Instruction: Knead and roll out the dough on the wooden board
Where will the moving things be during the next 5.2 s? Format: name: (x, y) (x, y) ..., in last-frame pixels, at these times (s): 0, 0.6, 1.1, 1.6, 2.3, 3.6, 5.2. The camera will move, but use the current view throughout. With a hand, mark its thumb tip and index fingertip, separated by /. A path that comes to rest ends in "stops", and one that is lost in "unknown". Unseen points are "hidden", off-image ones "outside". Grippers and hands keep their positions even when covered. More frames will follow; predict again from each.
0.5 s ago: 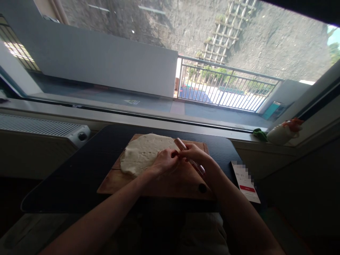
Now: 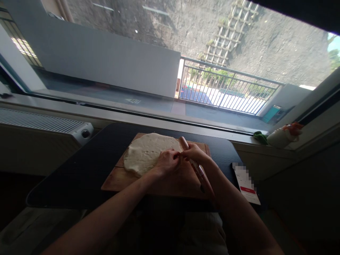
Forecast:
wooden rolling pin: (197, 168) (210, 170) (209, 161) (207, 176) (202, 157) (201, 161) hidden
left hand: (181, 156)/(182, 160) (176, 173)/(179, 169) (172, 174)/(175, 173) (163, 165)/(165, 167) (154, 162)/(157, 159) (169, 138)/(169, 139) (141, 166)/(149, 163)
right hand: (180, 154)/(181, 150) (185, 153)/(186, 155) (185, 151)/(190, 146) (185, 165)/(186, 154) (179, 141)/(182, 138) (175, 148)/(180, 142) unknown

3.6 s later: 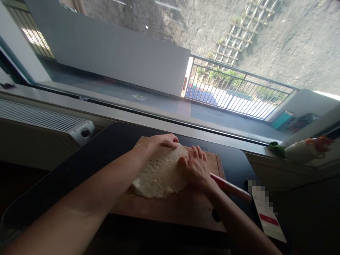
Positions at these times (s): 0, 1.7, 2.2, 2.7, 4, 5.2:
flattened dough: (161, 169) (158, 158) (159, 160) (160, 166) stops
wooden rolling pin: (214, 178) hidden (202, 162) (212, 175) (218, 187) (214, 167)
left hand: (177, 145)/(177, 146) (143, 179)/(152, 176) (150, 177)/(153, 180) (183, 192)/(187, 185) (182, 192)/(188, 186) (182, 198)/(188, 188)

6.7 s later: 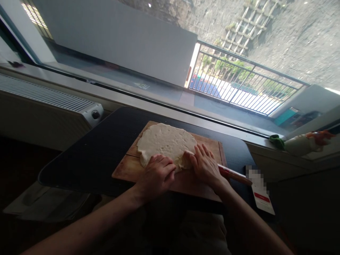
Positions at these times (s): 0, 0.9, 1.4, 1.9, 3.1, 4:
flattened dough: (167, 147) (167, 153) (166, 153) (166, 148) (160, 144) (161, 146)
wooden rolling pin: (217, 169) (218, 169) (219, 160) (220, 164) (201, 157) (214, 171)
left hand: (173, 173)/(178, 171) (184, 134)/(188, 132) (183, 134)/(183, 134) (178, 126)/(171, 127) (179, 162)/(178, 164) (181, 171)/(185, 166)
right hand: (193, 157)/(196, 147) (194, 157)/(197, 146) (196, 148)/(200, 139) (207, 155)/(207, 155) (191, 149)/(191, 144) (197, 152)/(196, 154)

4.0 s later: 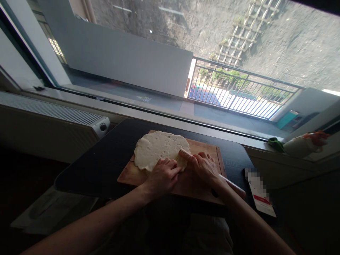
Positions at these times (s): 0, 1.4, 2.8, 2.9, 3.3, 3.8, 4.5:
wooden rolling pin: (211, 173) (209, 172) (209, 168) (205, 181) (206, 181) (209, 163) (198, 165)
left hand: (180, 173)/(184, 169) (177, 177)/(182, 172) (169, 170)/(172, 171) (169, 170)/(172, 170) (170, 170)/(172, 171) (177, 174)/(175, 172) (175, 143)/(173, 145)
right hand: (194, 155)/(194, 158) (188, 158)/(189, 148) (191, 157)/(196, 150) (184, 166)/(188, 153) (186, 168)/(189, 154) (196, 152)/(198, 150) (184, 150)/(186, 153)

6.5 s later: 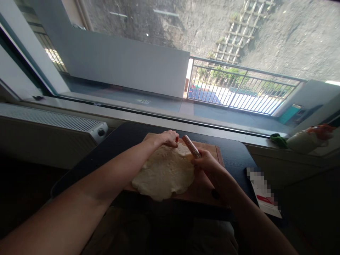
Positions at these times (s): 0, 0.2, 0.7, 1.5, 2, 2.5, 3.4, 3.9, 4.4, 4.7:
flattened dough: (165, 171) (165, 172) (167, 170) (159, 165) (160, 165) (161, 165) (164, 169) stops
wooden rolling pin: (205, 164) (206, 164) (209, 165) (204, 163) (207, 166) (217, 169) (211, 172) (212, 166) (210, 159) (211, 172)
left hand: (176, 148)/(178, 143) (178, 147)/(179, 145) (179, 143)/(180, 141) (195, 169)/(189, 168) (191, 172)/(192, 170) (193, 172)/(195, 165) (167, 143)/(169, 139) (171, 142)/(168, 142) (172, 144)/(169, 144) (172, 141)/(170, 142)
right hand: (192, 162)/(191, 157) (194, 161)/(192, 155) (194, 164)/(193, 156) (191, 160)/(193, 155) (195, 164)/(195, 160) (204, 163)/(204, 162) (194, 160)/(196, 151) (195, 156)/(199, 149) (196, 149)/(201, 145) (194, 168)/(195, 156)

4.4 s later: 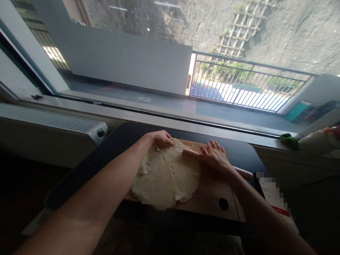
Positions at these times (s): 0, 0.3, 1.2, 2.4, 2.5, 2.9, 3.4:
wooden rolling pin: (218, 164) (219, 179) (221, 182) (217, 169) (214, 167) (215, 167) (226, 168)
right hand: (203, 152)/(207, 147) (200, 174)/(201, 160) (200, 174)/(203, 160) (201, 164)/(206, 153) (201, 163)/(206, 153) (204, 159)/(207, 149) (216, 166)/(212, 161)

